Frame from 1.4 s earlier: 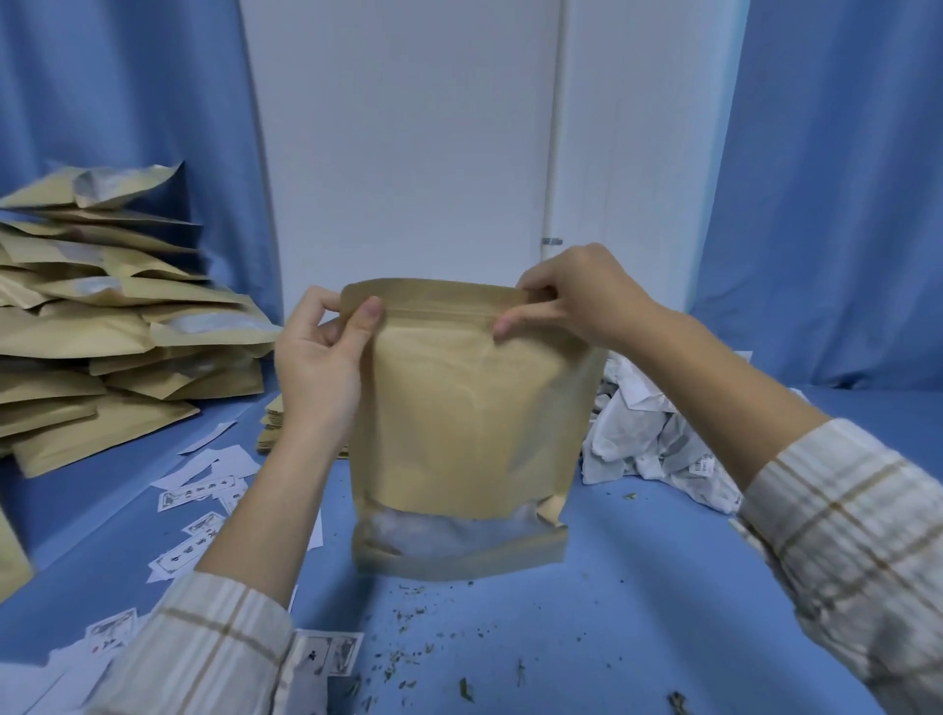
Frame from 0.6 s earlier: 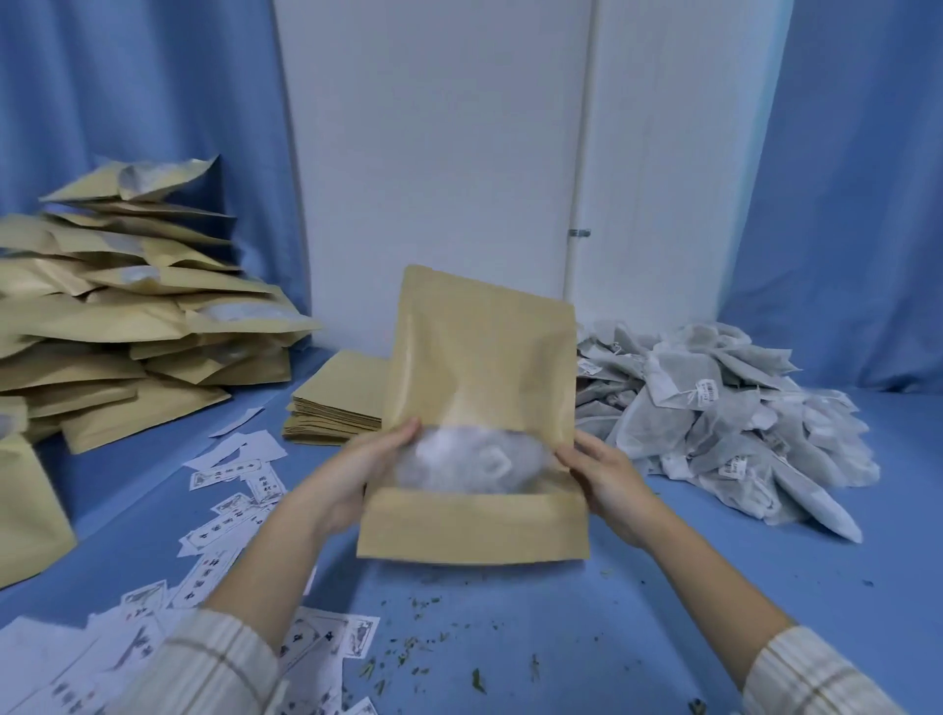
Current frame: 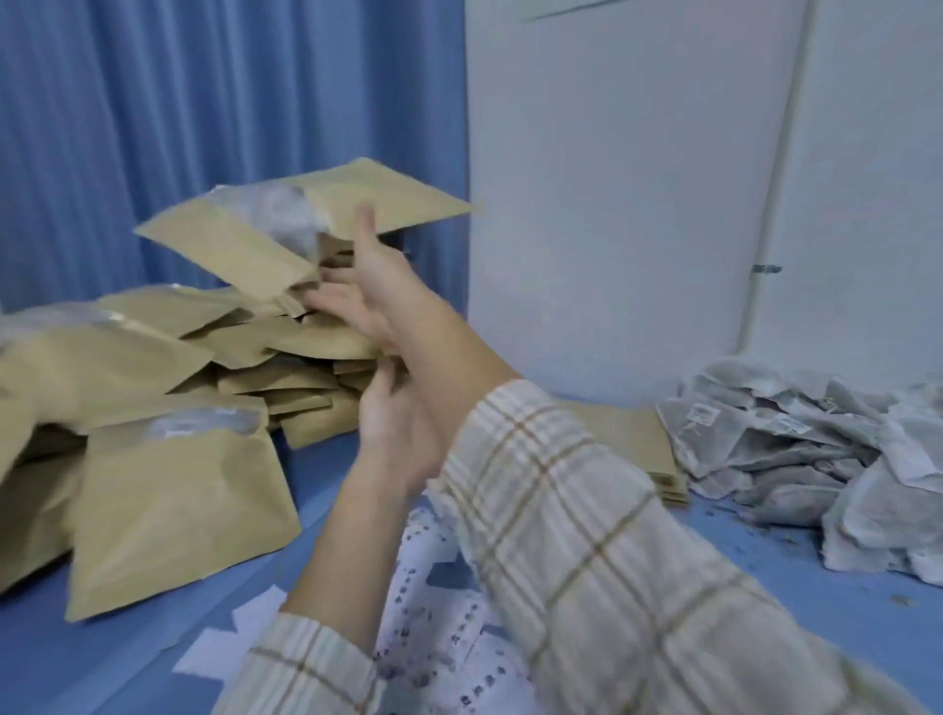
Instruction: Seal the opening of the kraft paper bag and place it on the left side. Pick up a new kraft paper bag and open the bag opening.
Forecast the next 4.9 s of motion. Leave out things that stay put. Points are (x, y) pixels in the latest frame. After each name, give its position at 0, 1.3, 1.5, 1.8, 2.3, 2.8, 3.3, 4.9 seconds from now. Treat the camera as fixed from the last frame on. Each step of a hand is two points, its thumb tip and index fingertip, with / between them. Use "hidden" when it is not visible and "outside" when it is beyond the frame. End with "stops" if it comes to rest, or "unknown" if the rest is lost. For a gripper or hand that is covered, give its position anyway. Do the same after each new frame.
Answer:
kraft paper bag with window: (295, 221) (219, 317) (219, 317) (219, 317) (219, 317) hidden hidden hidden
kraft paper bag with window: (619, 435) (539, 427) (518, 354) (579, 382) (562, 506) (587, 541) (599, 535) (661, 487)
left hand: (404, 368)/(438, 362) (553, 428)/(538, 419) (507, 418)/(505, 398) (478, 447)/(537, 381) (585, 591)/(615, 539) (679, 505)/(644, 504) (673, 516)/(678, 552) (700, 483)/(689, 508)
right hand: (367, 225)/(357, 258) (558, 464)/(554, 458) (559, 455)/(545, 438) (710, 381)/(652, 384) (669, 531)/(662, 537) (644, 543)/(643, 542) (668, 544)/(672, 551) (754, 501)/(746, 513)

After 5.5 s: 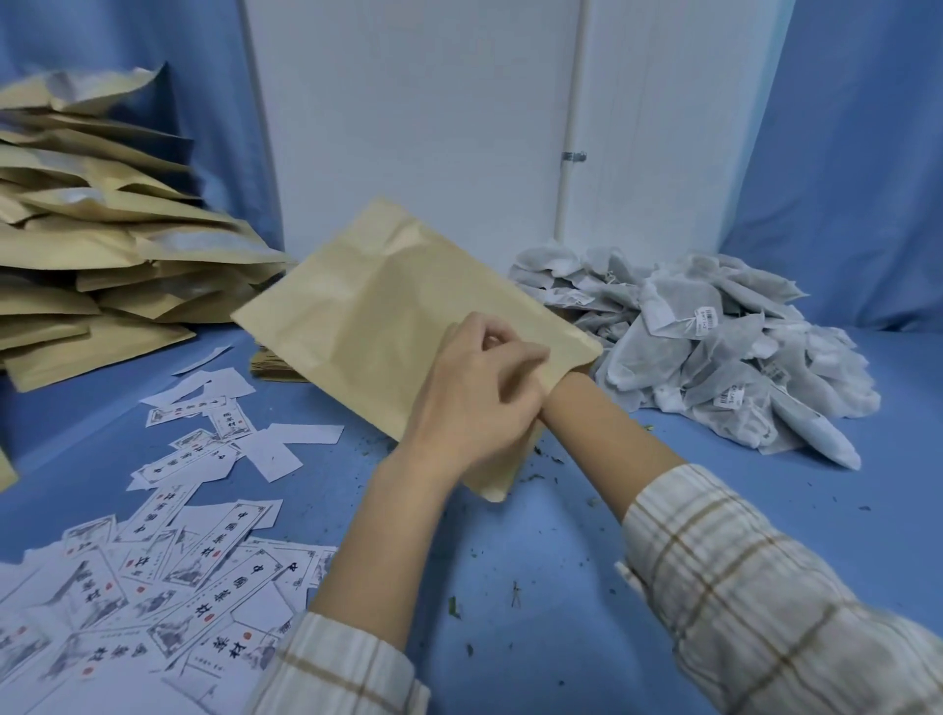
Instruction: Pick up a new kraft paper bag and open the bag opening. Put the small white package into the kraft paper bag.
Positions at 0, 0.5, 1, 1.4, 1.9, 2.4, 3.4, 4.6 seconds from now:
kraft paper bag with window: (413, 336) (421, 374) (446, 395) (449, 386) (476, 379) (473, 377) (452, 418) (493, 401)
small white sachet: hidden hidden (623, 367) (611, 338) hidden hidden hidden hidden
small white sachet: (679, 305) (679, 305) (679, 305) (679, 305) (674, 315) (705, 308) hidden hidden
left hand: (537, 374)/(550, 344) (554, 396)/(547, 310) (557, 388)/(542, 318) (556, 387)/(543, 312) (581, 381)/(569, 317) (580, 371)/(559, 308) (558, 401)/(555, 340) (586, 424)/(605, 364)

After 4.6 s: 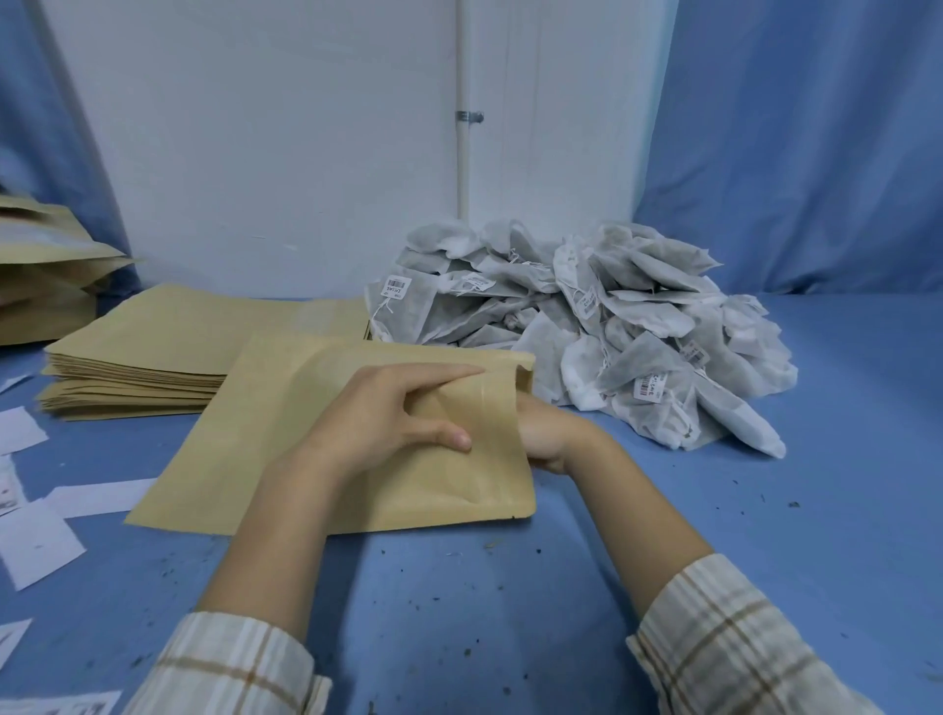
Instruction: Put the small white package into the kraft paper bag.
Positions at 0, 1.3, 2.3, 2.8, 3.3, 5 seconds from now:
kraft paper bag with window: (346, 435) (323, 456) (304, 456) (307, 441) (359, 457) outside
small white sachet: hidden hidden (544, 323) (500, 325) hidden hidden
left hand: (474, 449)/(492, 370) (471, 423)/(472, 337) (450, 405)/(443, 327) (443, 389)/(428, 299) (519, 443)/(527, 359) outside
right hand: (449, 433)/(431, 415) (481, 378)/(463, 367) (571, 324)/(557, 302) (526, 343)/(529, 316) (480, 417)/(460, 412) outside

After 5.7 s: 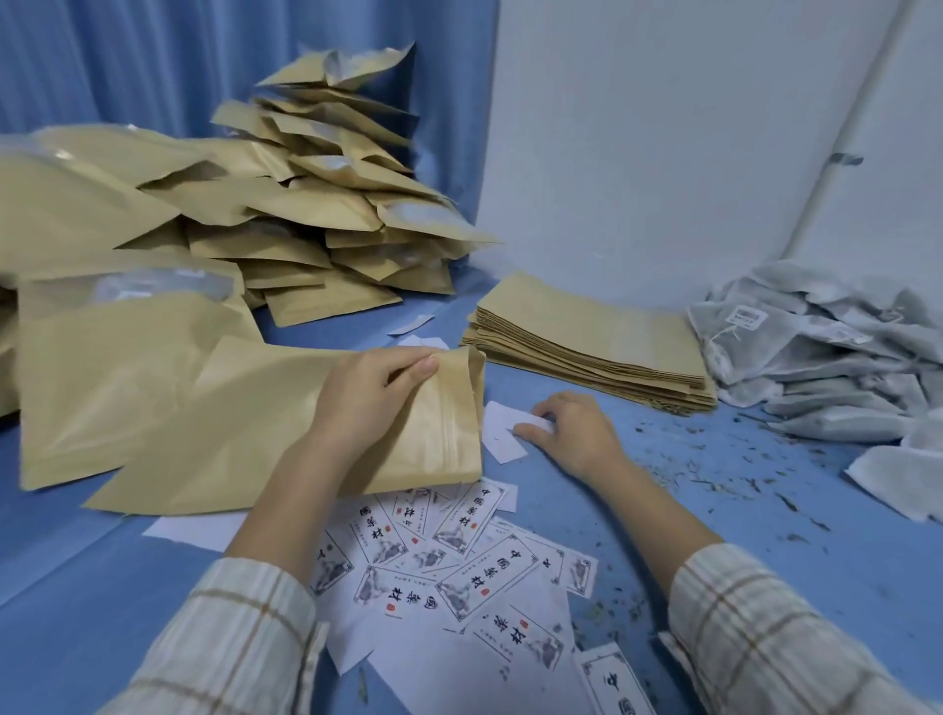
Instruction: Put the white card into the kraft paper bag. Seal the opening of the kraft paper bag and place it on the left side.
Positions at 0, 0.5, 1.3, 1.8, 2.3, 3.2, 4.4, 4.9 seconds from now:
kraft paper bag with window: (295, 427) (403, 412) (719, 220) (785, 310) (808, 438) (837, 354) (791, 361) (746, 346)
left hand: (431, 355)/(443, 350) (480, 324)/(501, 316) (755, 142)/(752, 30) (723, 59)/(749, 65) (740, 194)/(711, 200) (825, 96)/(794, 134) (685, 134)/(652, 177) (639, 135)/(623, 169)
right hand: (515, 424)/(533, 417) (517, 380)/(508, 375) (674, 138)/(675, 152) outside (925, 203)/outside (813, 144)/(825, 151) (872, 211)/outside (923, 221)/outside

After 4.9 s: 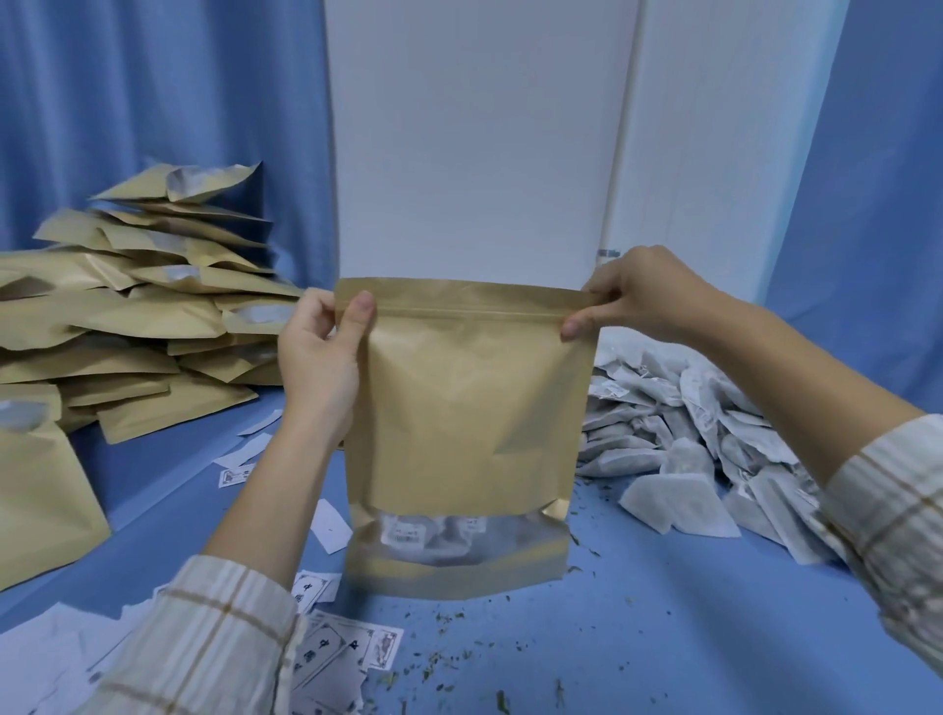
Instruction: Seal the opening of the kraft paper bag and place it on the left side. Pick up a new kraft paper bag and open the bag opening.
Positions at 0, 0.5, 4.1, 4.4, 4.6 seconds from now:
kraft paper bag with window: (463, 435) (487, 437) hidden hidden hidden
kraft paper bag with window: hidden hidden (429, 401) (372, 367) (414, 392)
left hand: (364, 292)/(350, 319) (413, 289)/(396, 319) unknown
right hand: (556, 338)/(593, 330) (441, 318)/(491, 315) (480, 482)/(484, 479) (485, 434)/(477, 416) (584, 383)/(528, 392)

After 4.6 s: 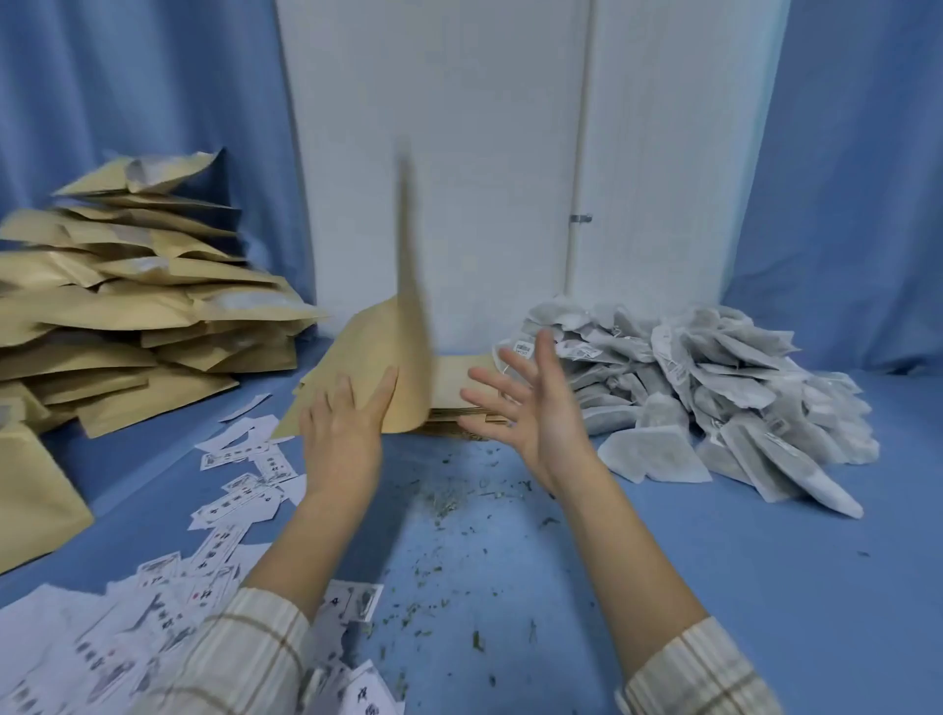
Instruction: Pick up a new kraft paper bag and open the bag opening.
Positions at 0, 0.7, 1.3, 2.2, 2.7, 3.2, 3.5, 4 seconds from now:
kraft paper bag with window: (376, 354) (396, 463) (395, 486) (400, 449) (425, 438) (451, 426) (435, 419) (454, 453)
small white sachet: (653, 454) (653, 454) (653, 454) (653, 454) (653, 454) (653, 454) (653, 454) (633, 455)
left hand: (342, 426)/(374, 368) (451, 450)/(429, 406) (466, 445)/(475, 466) (500, 428)/(503, 427) unknown
right hand: (539, 332)/(491, 349) (477, 437)/(477, 440) (488, 457)/(494, 476) (516, 454)/(514, 467) unknown

